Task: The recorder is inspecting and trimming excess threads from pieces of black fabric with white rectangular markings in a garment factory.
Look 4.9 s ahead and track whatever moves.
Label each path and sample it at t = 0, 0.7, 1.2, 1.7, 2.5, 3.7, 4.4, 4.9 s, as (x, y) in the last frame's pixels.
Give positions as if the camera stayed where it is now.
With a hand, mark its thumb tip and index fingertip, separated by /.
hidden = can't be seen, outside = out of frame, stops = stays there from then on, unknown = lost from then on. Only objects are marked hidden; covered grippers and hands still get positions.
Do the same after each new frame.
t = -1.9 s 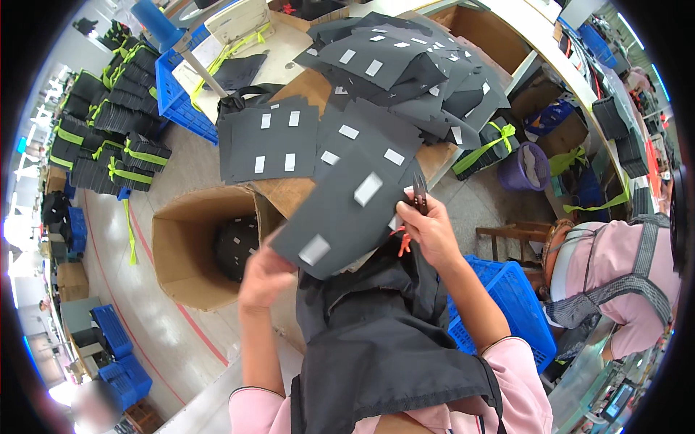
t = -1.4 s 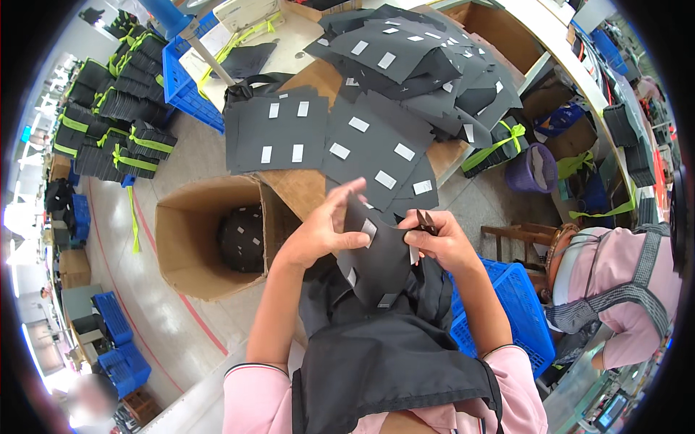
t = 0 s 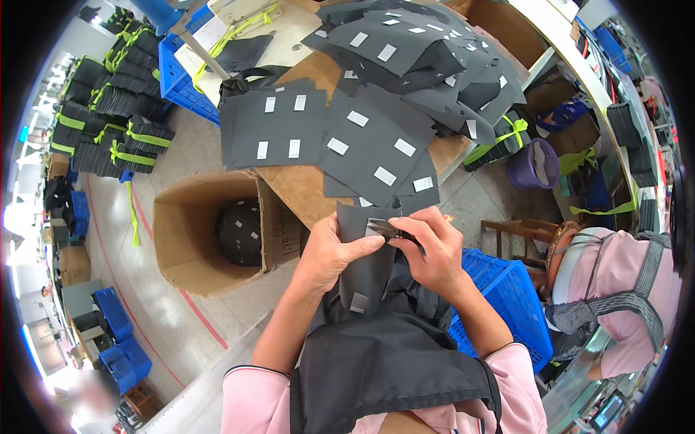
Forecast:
thread snips: (391, 230) (414, 219) (403, 232) (401, 232) (382, 199) (368, 227) (389, 217) (391, 233)
black fabric piece with white rectangles: (364, 257) (382, 257) (388, 254) (386, 254) (284, 121) (276, 119) stops
black fabric piece with white rectangles: (371, 146) (371, 146) (371, 146) (371, 146) (373, 145) (387, 177) (354, 252) (355, 261)
left hand: (381, 242)/(375, 219) (383, 233)/(379, 218) (379, 225)/(372, 208) (371, 222)/(368, 205) (296, 157)/(281, 131) (344, 141)/(361, 142) (357, 212)/(356, 204) (355, 211)/(366, 215)
right hand: (396, 238)/(399, 221) (397, 233)/(403, 228) (407, 242)/(411, 224) (406, 241)/(407, 228) (390, 203)/(391, 172) (381, 225)/(380, 216) (385, 221)/(388, 201) (393, 240)/(395, 221)

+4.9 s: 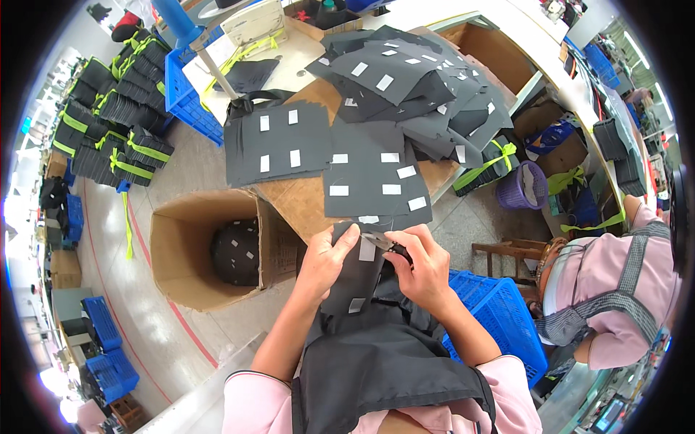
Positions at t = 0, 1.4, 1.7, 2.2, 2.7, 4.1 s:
thread snips: (388, 245) (400, 249) (415, 244) (385, 220) (393, 246) (403, 257)
black fabric piece with white rectangles: (354, 271) (359, 273) (358, 266) (356, 270) (363, 277) (372, 270)
left hand: (355, 225)/(364, 230) (357, 233)/(367, 239) (341, 221)/(355, 223) (355, 239)/(358, 229) (356, 233)/(365, 237) (380, 255)/(377, 245)
right hand: (389, 253)/(391, 234) (400, 256)/(401, 240) (411, 252)/(414, 237) (383, 226)/(377, 204) (394, 254)/(398, 237) (404, 263)/(409, 247)

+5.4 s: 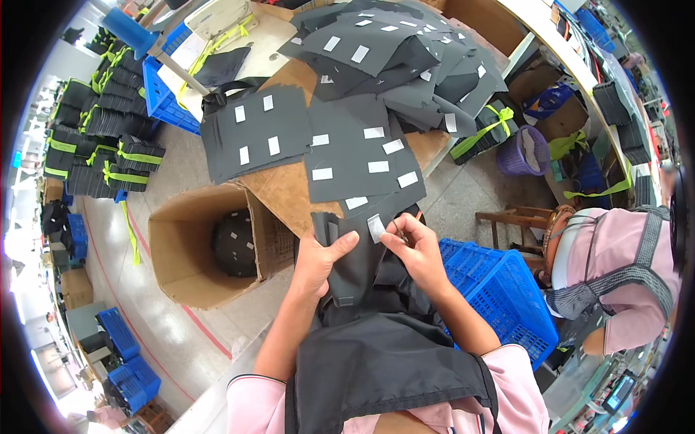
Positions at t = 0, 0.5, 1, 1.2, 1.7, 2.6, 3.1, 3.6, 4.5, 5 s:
thread snips: (401, 233) (387, 231) (387, 234) (385, 233) (415, 202) (379, 164) (389, 230) (386, 235) (394, 237) (387, 251)
black fabric piece with white rectangles: (353, 255) (355, 251) (354, 253) (352, 253) (262, 152) (266, 129) stops
black fabric piece with white rectangles: (349, 152) (349, 152) (349, 152) (349, 152) (349, 152) (361, 138) (343, 246) (343, 257) stops
left hand: (353, 234)/(347, 221) (351, 234)/(338, 227) (352, 235)/(338, 225) (350, 235)/(336, 225) (234, 135)/(199, 132) (361, 165)/(337, 91) (339, 208)/(336, 200) (348, 224)/(343, 205) (351, 232)/(346, 211) (352, 234)/(346, 213)
right hand: (381, 238)/(388, 236) (390, 238)/(392, 223) (387, 241)/(391, 224) (386, 240)/(388, 226) (400, 207)/(411, 185) (369, 162)/(374, 151) (380, 234)/(389, 213) (386, 243)/(391, 228) (390, 247)/(396, 229) (394, 256)/(394, 241)

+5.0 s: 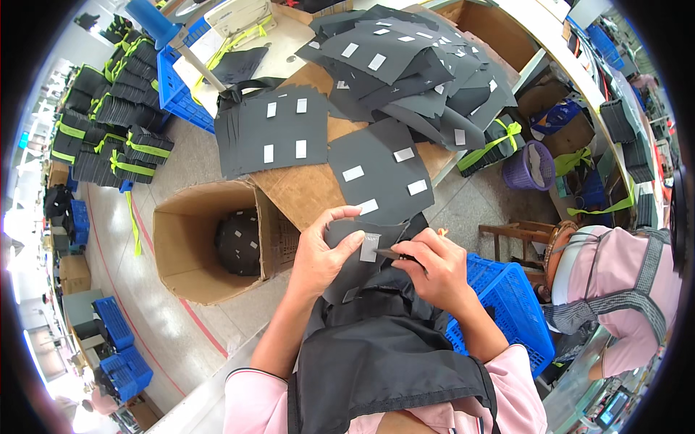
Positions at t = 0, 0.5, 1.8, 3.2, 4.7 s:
thread snips: (395, 255) (403, 246) (402, 247) (408, 230) (395, 246)
black fabric piece with white rectangles: (355, 260) (356, 261) (374, 268) (342, 226) (353, 277)
left hand: (362, 237)/(357, 216) (364, 235)/(358, 212) (365, 239)/(368, 229) (293, 230)/(289, 214) (370, 250)/(370, 243)
right hand: (401, 260)/(402, 246) (397, 253)/(405, 238) (403, 254)/(407, 235) (387, 238)/(384, 244) (401, 256)/(403, 240)

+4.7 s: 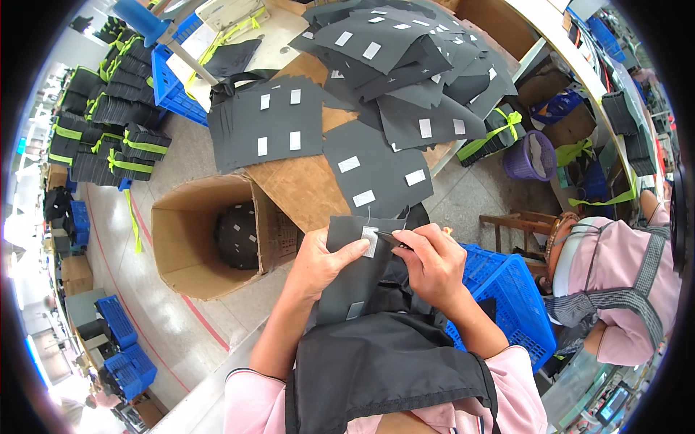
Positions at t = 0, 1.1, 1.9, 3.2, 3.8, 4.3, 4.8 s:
thread snips: (392, 240) (391, 246) (410, 236) (397, 239) (424, 196) (445, 218) (457, 221)
black fabric piece with white rectangles: (350, 271) (345, 273) (355, 263) (364, 257) (271, 122) stops
black fabric piece with white rectangles: (377, 168) (377, 168) (377, 168) (377, 168) (377, 168) (377, 233) (382, 254)
left hand: (367, 244)/(366, 236) (363, 249)/(366, 243) (360, 245)/(359, 241) (349, 224)/(347, 222) (228, 121)/(188, 109) (372, 191)/(345, 146) (368, 208)/(369, 213)
right hand: (398, 249)/(400, 233) (398, 257)/(400, 241) (402, 249)/(407, 233) (395, 248)/(401, 229) (415, 197)/(429, 175) (431, 227)/(423, 217) (436, 215)/(449, 196)

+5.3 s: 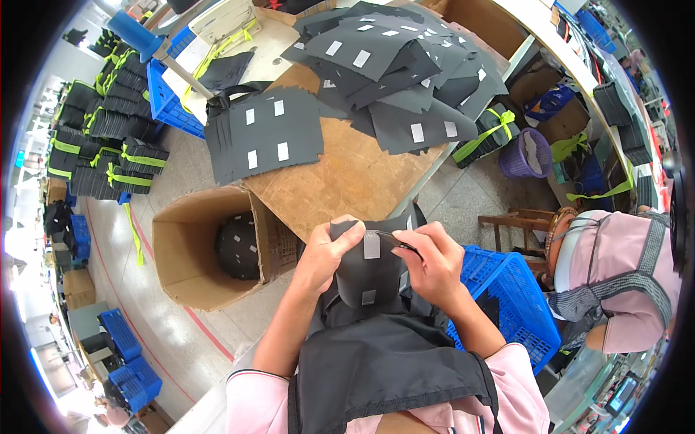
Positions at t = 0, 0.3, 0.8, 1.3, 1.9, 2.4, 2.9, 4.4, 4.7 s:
thread snips: (396, 241) (415, 236) (412, 227) (402, 238) (402, 236) (402, 240) (431, 236) (413, 221) (403, 231)
black fabric piece with white rectangles: (371, 266) (382, 258) (370, 255) (371, 255) (373, 259) (373, 261) (351, 218) (363, 258) (362, 255)
left hand: (362, 222)/(365, 232) (362, 217)/(369, 227) (361, 234)/(345, 229) (360, 234)/(342, 226) (367, 238)/(349, 228) (367, 242)/(350, 231) (320, 211)/(306, 184) (369, 242)/(369, 225) (372, 238)/(364, 216)
right hand: (396, 249)/(399, 231) (405, 246)/(409, 238) (390, 241)/(395, 241) (406, 248)/(408, 229) (404, 244)/(408, 228) (407, 248)/(411, 234) (419, 246)/(415, 229) (409, 229)/(412, 215) (396, 240)/(403, 215)

